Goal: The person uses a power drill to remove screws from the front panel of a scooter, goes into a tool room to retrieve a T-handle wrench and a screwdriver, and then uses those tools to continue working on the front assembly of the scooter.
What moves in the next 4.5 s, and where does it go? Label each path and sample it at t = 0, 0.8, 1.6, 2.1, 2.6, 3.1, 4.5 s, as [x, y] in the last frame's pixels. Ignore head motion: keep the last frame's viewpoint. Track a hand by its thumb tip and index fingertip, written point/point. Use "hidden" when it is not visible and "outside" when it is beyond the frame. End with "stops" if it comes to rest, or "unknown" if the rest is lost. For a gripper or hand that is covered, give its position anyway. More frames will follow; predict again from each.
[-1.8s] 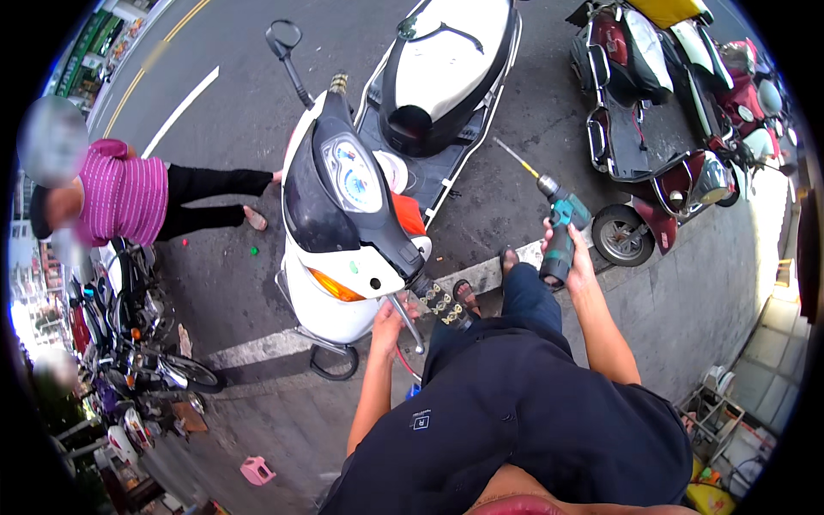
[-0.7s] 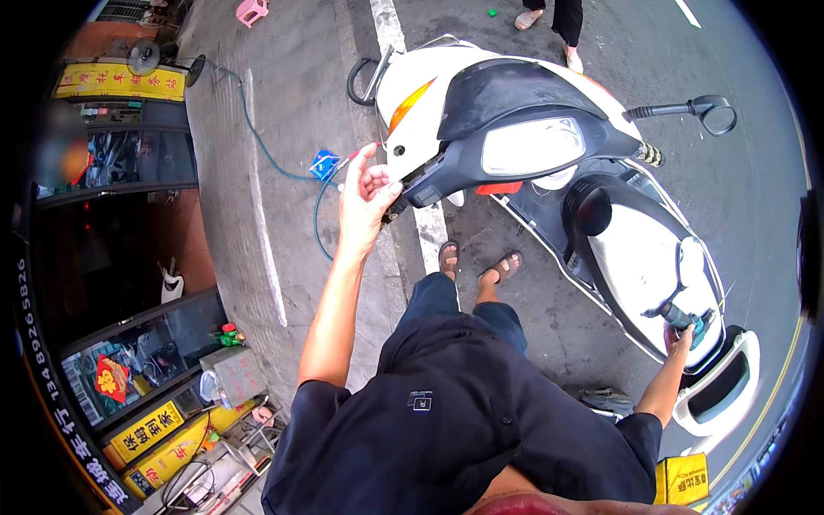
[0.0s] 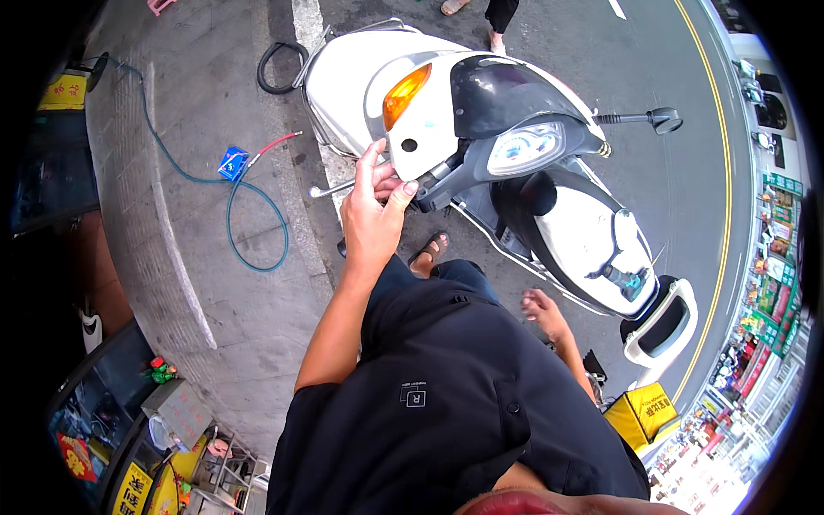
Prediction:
left hand: [416, 184]/[381, 142] [389, 177]/[349, 141] [396, 174]/[358, 143] [409, 181]/[383, 157] [362, 208]/[349, 195] [159, 363]/[150, 323] [330, 224]/[313, 207]
right hand: [529, 301]/[527, 298] [501, 223]/[499, 206] [493, 232]/[483, 213] [479, 200]/[465, 162] [516, 258]/[484, 227] [690, 124]/[668, 101] [640, 157]/[620, 146]

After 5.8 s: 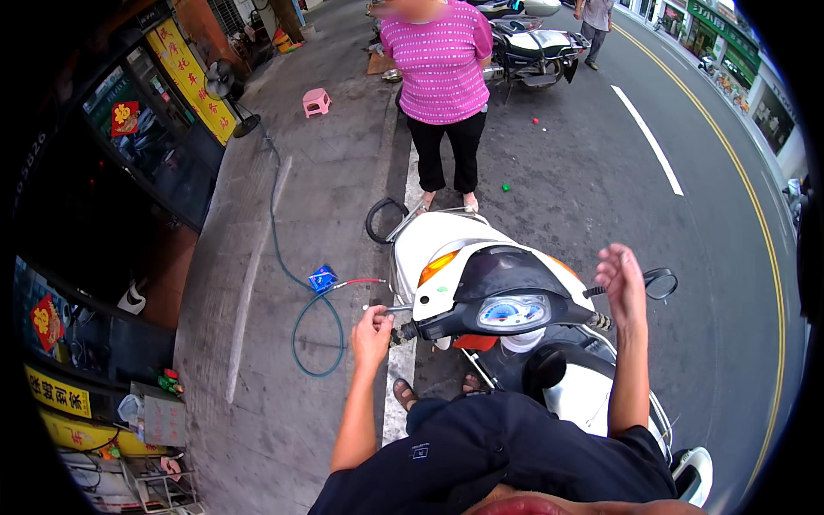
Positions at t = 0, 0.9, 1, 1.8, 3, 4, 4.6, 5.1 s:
white scooter's handlebar assembly: [500, 294] [497, 297] [496, 296] [498, 295] [507, 295] [555, 285] hidden hidden
left hand: [389, 318]/[382, 310] [382, 316]/[379, 313] [381, 316]/[378, 313] [382, 315]/[376, 313] [398, 320]/[395, 316] [257, 355]/[262, 352] [221, 391]/[226, 392] [160, 298]/[166, 303]
right hand: [626, 255]/[611, 248] [595, 283]/[586, 289] [593, 287]/[584, 293] [593, 263]/[585, 265] [502, 189]/[476, 178] [422, 347]/[423, 353] [229, 264]/[232, 267] [227, 267]/[229, 270]

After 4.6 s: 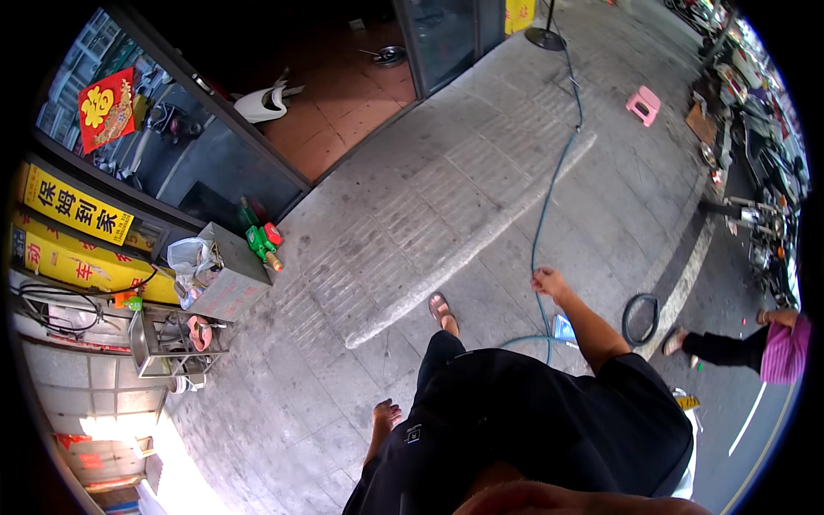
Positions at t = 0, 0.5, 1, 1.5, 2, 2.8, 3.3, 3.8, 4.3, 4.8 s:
left hand: [385, 391]/[388, 391] [355, 190]/[360, 203] [333, 191]/[341, 202] [290, 102]/[296, 107] [295, 89]/[299, 91] [358, 3]/[359, 5] outside outside outside outside
right hand: [535, 274]/[532, 277] [497, 238]/[498, 243] [427, 94]/[428, 100] [405, 104]/[404, 105] [364, 50]/[364, 53] [386, 34]/[385, 36] outside outside outside outside

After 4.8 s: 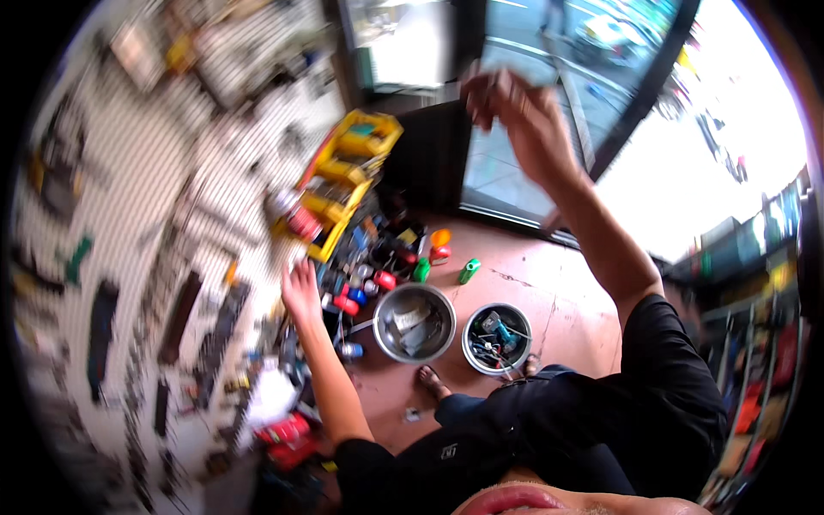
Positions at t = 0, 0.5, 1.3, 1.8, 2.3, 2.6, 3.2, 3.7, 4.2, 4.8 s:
metal T-handle wrench: [566, 109] [664, 338] [673, 296] [683, 250] [698, 195] [696, 172] [690, 136] [676, 96] [663, 67] [631, 28]
left hand: [286, 272]/[292, 261] [566, 288]/[565, 292] [595, 228]/[591, 232] [631, 162]/[626, 166] [632, 136]/[628, 139] [634, 106]/[631, 109] [631, 92]/[629, 94] [631, 63]/[630, 65] [635, 35]/[632, 34] [628, 26]/[621, 24]
right hand: [498, 93]/[470, 107] [683, 317]/[677, 318] [679, 282]/[677, 283] [687, 238]/[687, 238] [696, 183]/[696, 186] [695, 175]/[694, 179] [685, 124]/[685, 126] [681, 115]/[681, 115] [660, 61]/[659, 63] [630, 22]/[626, 22]

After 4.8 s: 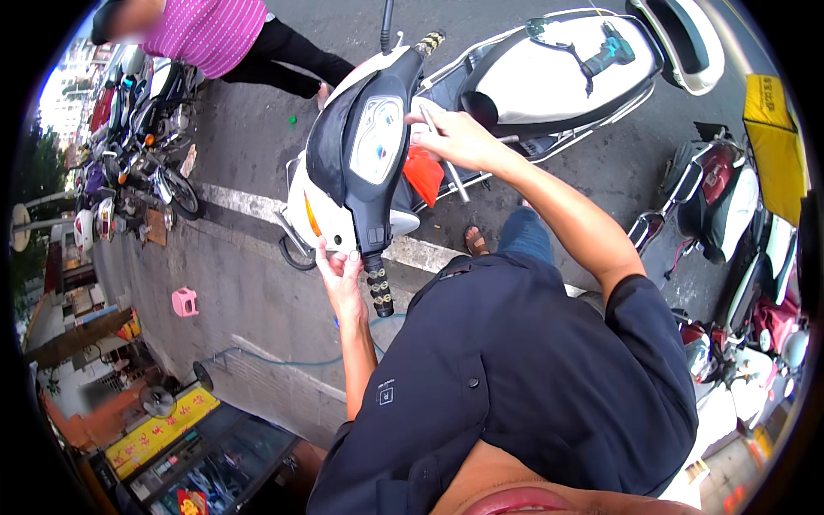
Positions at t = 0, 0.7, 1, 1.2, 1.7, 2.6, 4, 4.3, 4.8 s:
metal T-handle wrench: [461, 149] [414, 125] [391, 62] [275, 134] [241, 215] [270, 233] [263, 221] [264, 224] [254, 245]
white scooter's handlebar assembly: [360, 148] [357, 160] [358, 151] [352, 156] [354, 160] [351, 168] [350, 171] [358, 169] [345, 171]
left hand: [357, 251]/[323, 237] [357, 269]/[335, 267] [360, 249]/[336, 256] [356, 243]/[334, 250] [355, 238]/[335, 246] [349, 238]/[341, 251] [355, 244]/[354, 239] [371, 232]/[351, 230] [341, 238]/[361, 223]
right hand: [421, 139]/[412, 123] [380, 128]/[368, 115] [364, 74]/[365, 105] [198, 122]/[223, 168] [142, 214]/[161, 248] [190, 220]/[210, 246] [187, 188]/[199, 220] [190, 179]/[200, 212] [183, 184]/[192, 228]

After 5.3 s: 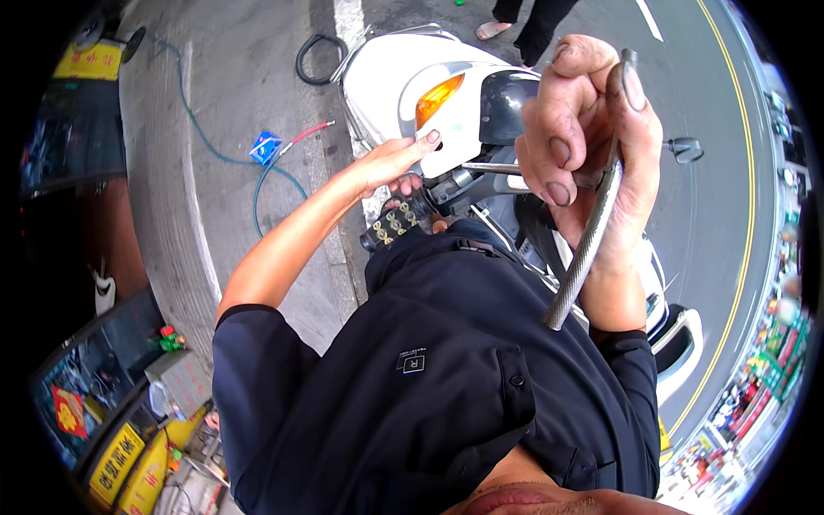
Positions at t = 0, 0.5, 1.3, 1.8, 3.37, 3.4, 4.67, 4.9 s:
metal T-handle wrench: [541, 171] [545, 181] [553, 240] [577, 185] [567, 181] [569, 183] [569, 178] [541, 183]
white scooter's handlebar assembly: [500, 126] [501, 125] [514, 134] [522, 134] [522, 131] [523, 130] [523, 137] [512, 134]
left hand: [435, 133]/[426, 159] [423, 176]/[433, 162] [429, 178]/[427, 150] [424, 181]/[432, 162] [444, 139]/[429, 160] [445, 139]/[430, 161] [445, 193]/[418, 126] [452, 184]/[423, 128]
right hand: [644, 74]/[551, 49] [642, 102]/[575, 72] [494, 239]/[495, 204] [463, 181]/[471, 149] [452, 180]/[461, 154] [453, 180]/[462, 155] [465, 174]/[483, 146] [524, 139]/[529, 128]

